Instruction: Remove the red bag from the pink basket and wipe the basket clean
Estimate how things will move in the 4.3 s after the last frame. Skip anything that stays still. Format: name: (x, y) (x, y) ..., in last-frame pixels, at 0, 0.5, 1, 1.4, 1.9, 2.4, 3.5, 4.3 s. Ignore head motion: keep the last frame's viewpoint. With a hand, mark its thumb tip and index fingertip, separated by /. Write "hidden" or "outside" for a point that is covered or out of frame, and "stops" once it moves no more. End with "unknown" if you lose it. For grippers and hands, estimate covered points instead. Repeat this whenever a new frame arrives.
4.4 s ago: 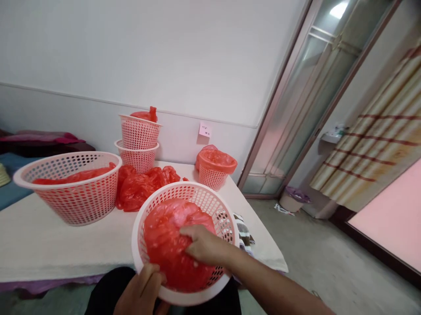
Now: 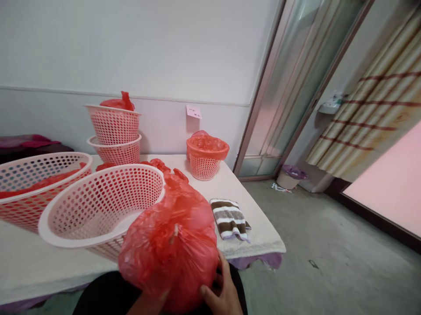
filled red plastic bag: (172, 245) (207, 193) (204, 192) (203, 188) (208, 179) (214, 180) (221, 177) (211, 176)
right hand: (203, 284)/(214, 249) (229, 208)/(238, 197) (205, 223)/(205, 211) (203, 215)/(205, 200) (212, 198)/(214, 189) (223, 198)/(222, 195) (228, 194)/(229, 192) (213, 195)/(216, 191)

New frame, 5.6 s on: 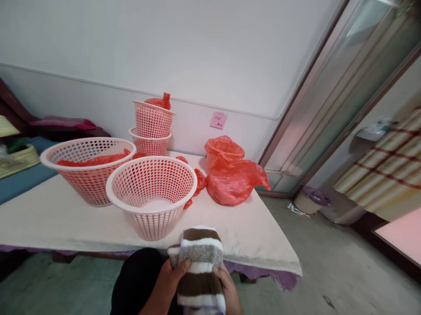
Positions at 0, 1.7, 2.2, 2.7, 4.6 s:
brown, white and grey striped cloth: (199, 267) (188, 292) (203, 280) (191, 308) (228, 255)
left hand: (188, 258)/(192, 253) (146, 253)/(146, 246) (158, 274)/(179, 266) (80, 281)/(119, 270) (126, 193)/(121, 182)
right hand: (213, 265)/(208, 253) (233, 258)/(221, 254) (228, 249)/(211, 247) (250, 271)/(242, 271) (244, 251)/(240, 238)

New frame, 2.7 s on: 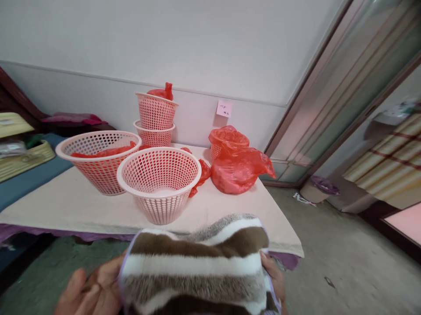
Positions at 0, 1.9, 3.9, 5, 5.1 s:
pink perforated plastic basket: (159, 182) (162, 183) hidden (180, 212) (178, 215)
brown, white and grey striped cloth: (199, 271) (232, 235) (237, 229) (245, 234) (244, 231)
left hand: (104, 250)/(135, 244) (136, 180)/(131, 171) unknown
right hand: (252, 247)/(245, 247) (247, 231)/(243, 221) (236, 225)/(241, 216) (233, 230)/(239, 222) (235, 225)/(244, 214)

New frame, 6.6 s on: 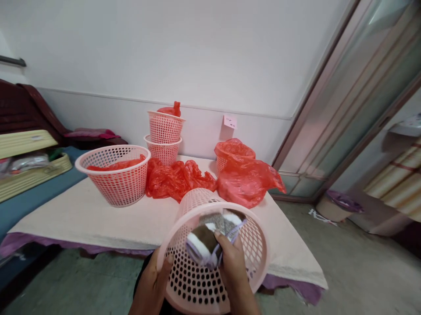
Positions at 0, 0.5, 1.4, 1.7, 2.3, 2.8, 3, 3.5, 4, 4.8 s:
pink perforated plastic basket: (212, 249) (205, 248) (213, 257) (211, 250) (216, 239) (214, 260) (214, 257) (215, 246) (220, 245) (213, 259)
brown, white and grey striped cloth: (214, 236) (167, 251) (187, 243) (174, 286) (192, 255) (197, 247) (194, 240) (184, 278) (191, 242) (192, 254)
left hand: (171, 255)/(171, 238) (155, 246)/(159, 234) (172, 249)/(179, 232) (171, 227)/(174, 220) (174, 228)/(177, 220) (176, 241)/(184, 233) (176, 238)/(184, 229) (181, 216)/(185, 216) (177, 233)/(179, 225) (177, 225)/(181, 217)
right hand: (215, 229)/(220, 217) (171, 270)/(164, 264) (197, 249)/(192, 247) (186, 298)/(180, 297) (176, 290)/(174, 254) (206, 243)/(202, 233) (203, 245)/(197, 235) (190, 307)/(182, 281) (184, 267)/(179, 249) (202, 271)/(194, 268)

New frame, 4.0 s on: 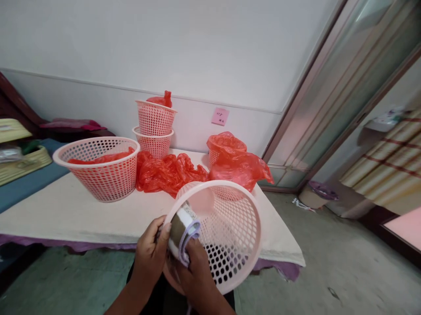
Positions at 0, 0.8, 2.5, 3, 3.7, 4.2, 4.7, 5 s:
pink perforated plastic basket: (212, 234) (205, 248) (211, 242) (206, 244) (190, 244) (192, 233) (195, 229) (200, 231)
brown, white and grey striped cloth: (184, 233) (184, 244) (193, 252) (214, 244) (240, 233) (220, 257) (215, 261) (216, 271)
left hand: (169, 225)/(171, 217) (169, 217)/(173, 209) (178, 246)/(183, 228) (170, 246)/(175, 230) (158, 221)/(162, 210) (167, 221)/(161, 200) (167, 256)/(169, 239) (169, 257)/(168, 240)
right hand: (176, 257)/(172, 241) (194, 259)/(187, 257) (186, 228)/(181, 228) unknown

